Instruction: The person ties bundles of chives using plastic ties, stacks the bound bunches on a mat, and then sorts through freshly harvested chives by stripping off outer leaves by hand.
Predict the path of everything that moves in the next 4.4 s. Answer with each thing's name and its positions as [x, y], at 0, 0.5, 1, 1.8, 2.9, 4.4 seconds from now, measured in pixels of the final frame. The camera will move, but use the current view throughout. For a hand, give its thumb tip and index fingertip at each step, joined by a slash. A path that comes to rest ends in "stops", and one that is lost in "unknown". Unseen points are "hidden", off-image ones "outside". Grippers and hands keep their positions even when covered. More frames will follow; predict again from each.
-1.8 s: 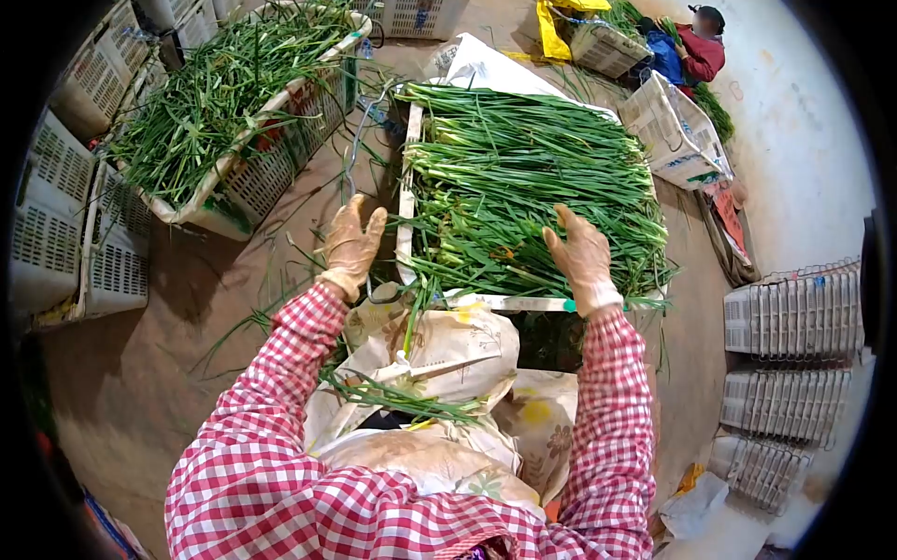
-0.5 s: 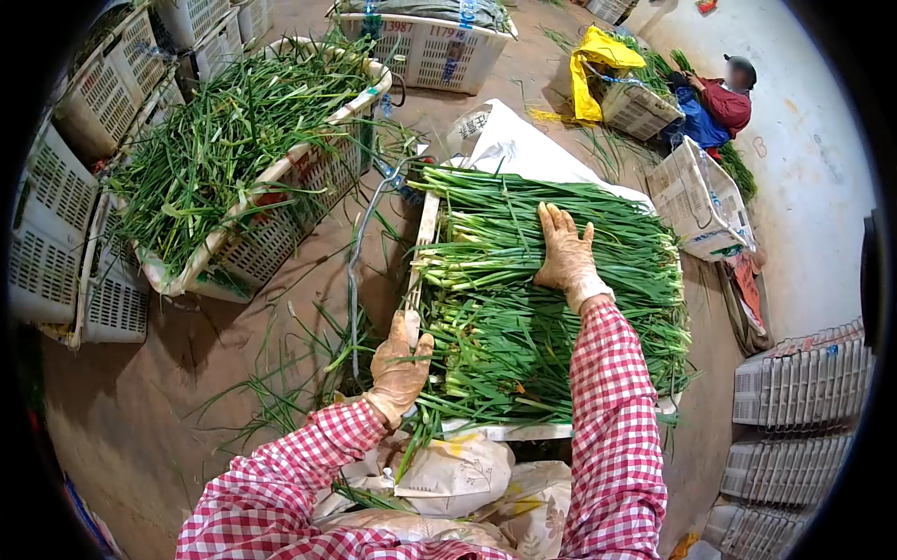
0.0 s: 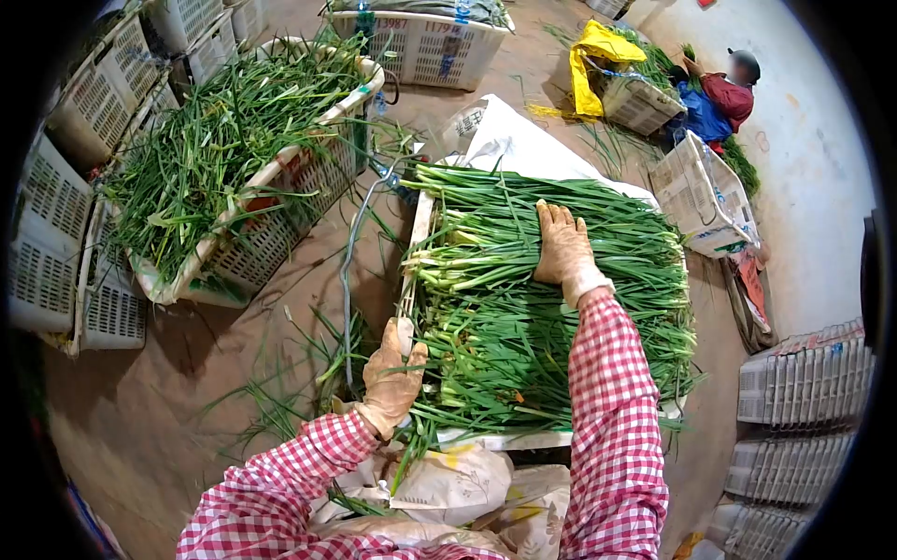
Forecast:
bunch of green chives: [521, 260] [519, 255] [515, 257] [632, 277] [535, 305] [729, 381]
left hand: [417, 347]/[394, 318] [417, 348]/[396, 320] [418, 346]/[396, 318] [449, 334]/[467, 307] [458, 275]/[493, 256] [483, 317]/[495, 304]
right hand: [543, 260]/[545, 204] [540, 270]/[546, 221] [539, 275]/[547, 233] [614, 321]/[633, 294] [573, 326]/[600, 246] [758, 392]/[772, 351]

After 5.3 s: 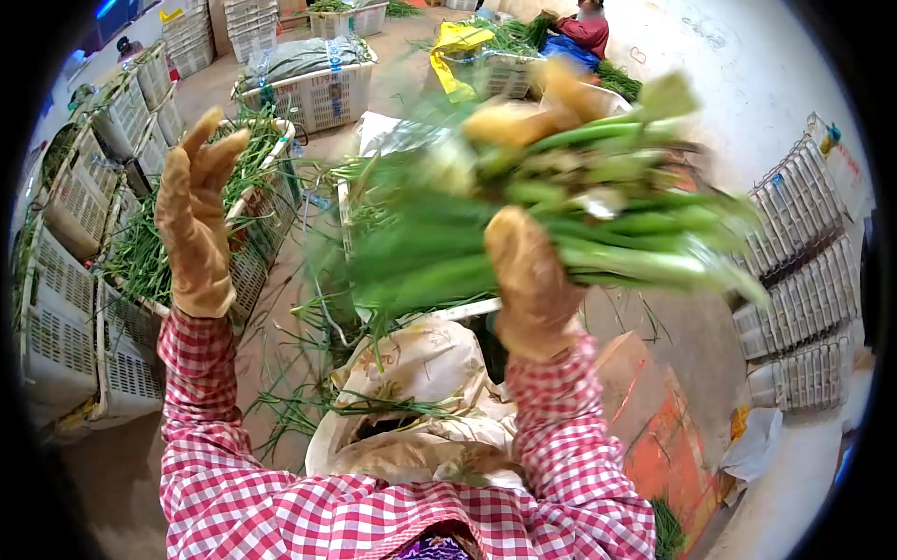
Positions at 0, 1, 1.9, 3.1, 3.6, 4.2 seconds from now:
bunch of green chives: [540, 210] [410, 400] [403, 413] [436, 322] [500, 301] [580, 348]
left hand: [184, 159]/[221, 128] [364, 404]/[395, 400] [336, 394]/[387, 385] [428, 313]/[423, 270] [451, 288]/[506, 275] [520, 420]/[533, 428]
right hand: [536, 225]/[503, 201] [514, 339]/[475, 329] [481, 338]/[475, 347] [509, 393]/[493, 367] [523, 388]/[583, 339] [648, 316]/[644, 307]

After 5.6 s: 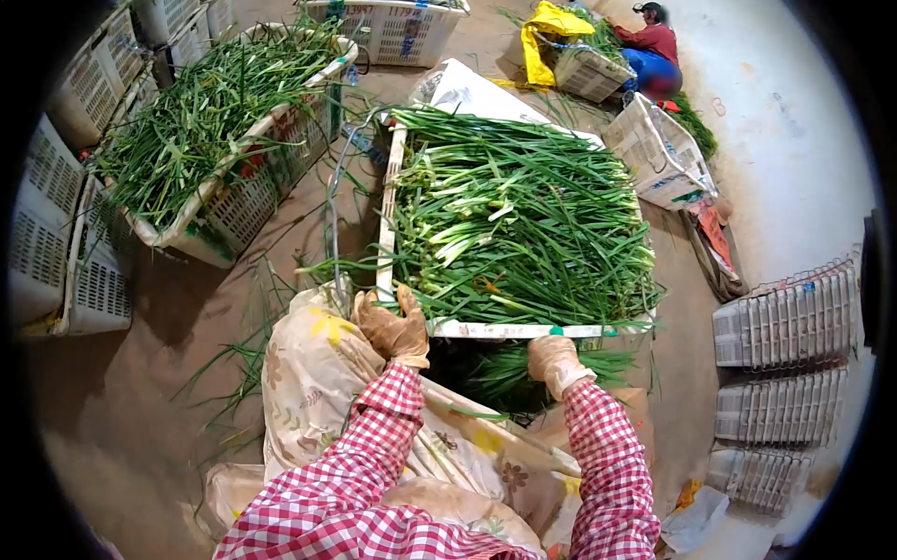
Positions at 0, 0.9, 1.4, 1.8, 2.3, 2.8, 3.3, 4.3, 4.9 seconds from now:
bunch of green chives: [533, 370] [595, 374] [611, 389] [550, 338] [390, 456] [366, 437] [353, 443] [362, 445] [361, 444]
white plastic crate of chives: [519, 231] [539, 280] stops
left hand: [402, 288]/[371, 292] [489, 481]/[489, 464] [566, 420]/[635, 399] [488, 430]/[547, 389] [327, 516]/[347, 498] [314, 500]/[332, 474] [309, 491]/[331, 463] [295, 475]/[325, 461] [285, 488]/[316, 462]
right hand: [537, 357]/[541, 357] [635, 358]/[634, 362] [655, 457]/[688, 429] [499, 514]/[494, 452] [592, 431]/[534, 371] [623, 424]/[610, 406] [501, 442]/[507, 427] [492, 449]/[493, 441] [502, 456]/[518, 417]

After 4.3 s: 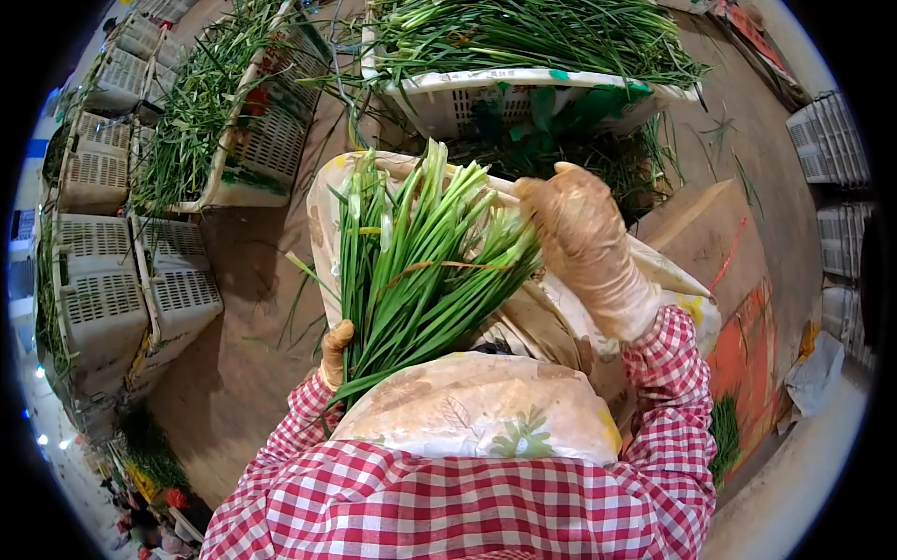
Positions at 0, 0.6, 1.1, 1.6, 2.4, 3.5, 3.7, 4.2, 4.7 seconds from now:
bunch of green chives: [418, 273] [409, 265] hidden hidden hidden hidden hidden hidden [395, 267]
left hand: [349, 324]/[386, 307] [329, 332]/[371, 306] unknown
right hand: [541, 211]/[526, 186] [544, 201]/[548, 150] [586, 160]/[591, 162] [581, 191]/[577, 193] [669, 117]/[671, 113] [571, 215]/[559, 221] [691, 147]/[674, 155] [644, 124]/[635, 127] [485, 244]/[505, 218]

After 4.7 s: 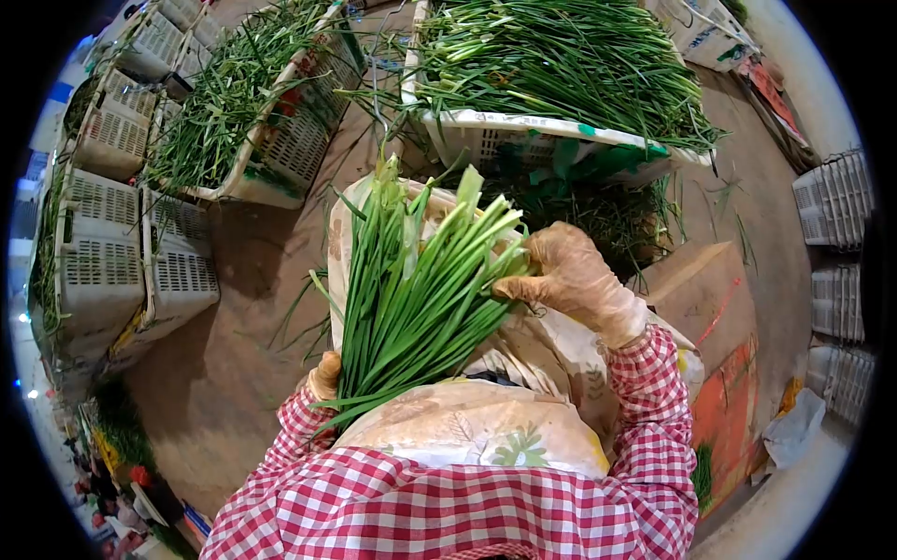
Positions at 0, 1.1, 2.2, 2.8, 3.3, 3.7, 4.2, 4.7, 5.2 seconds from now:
bunch of green chives: [413, 294] [422, 289] [423, 290] [439, 287] [434, 288] [453, 290] [459, 300] [445, 289] [450, 282]
left hand: [317, 355]/[384, 331] [326, 361]/[380, 328] [333, 374]/[374, 327] [358, 381]/[388, 327] [372, 388]/[388, 326] [398, 383]/[412, 334] [393, 352]/[415, 336] [393, 339]/[405, 341] [411, 344]/[428, 320]
right hand: [506, 287]/[524, 264] [534, 267]/[545, 242] [598, 242]/[580, 246] [537, 241]/[539, 244] [606, 225]/[594, 227] [569, 248]/[566, 235] [574, 213]/[578, 213] [607, 211]/[615, 174] [583, 230]/[569, 227]

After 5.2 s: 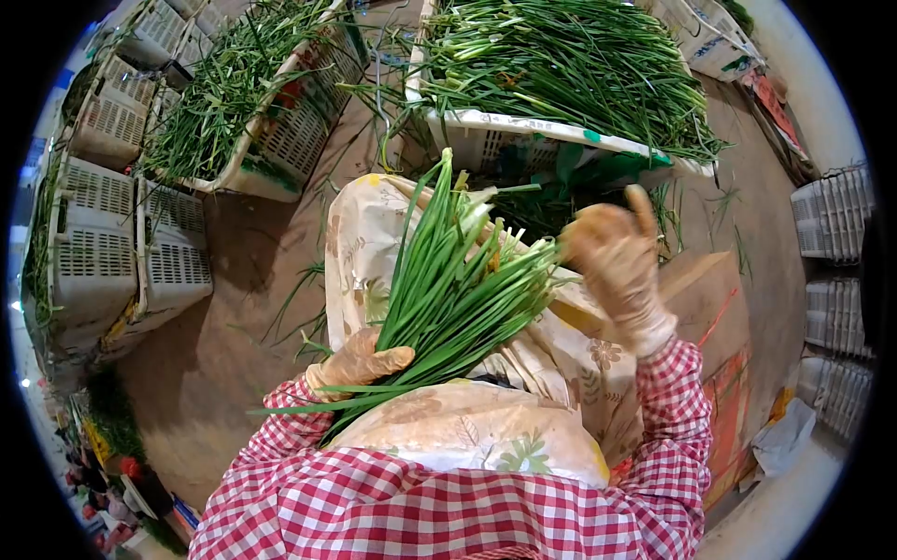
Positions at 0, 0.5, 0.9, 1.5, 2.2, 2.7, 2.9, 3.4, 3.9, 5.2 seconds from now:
bunch of green chives: [451, 287] [475, 296] [483, 298] [492, 301] [469, 297] [459, 295] [458, 293] [465, 289] [447, 285] [437, 305]
left hand: [411, 350]/[428, 324] [438, 376]/[444, 340] [443, 375]/[449, 337] [440, 379]/[453, 345] [405, 362]/[423, 338] [377, 337]/[407, 334] [381, 339]/[409, 327] [404, 370]/[423, 347] [396, 357]/[414, 342] [372, 344]/[410, 305]
right hand: [589, 239]/[575, 236] [588, 229]/[575, 211] [547, 264]/[543, 250] [518, 243]/[517, 230] [601, 206]/[599, 200] [657, 209]/[653, 177] [582, 244]/[578, 239] [657, 218]/[653, 192] [506, 272]/[526, 258] [681, 260]/[655, 251]

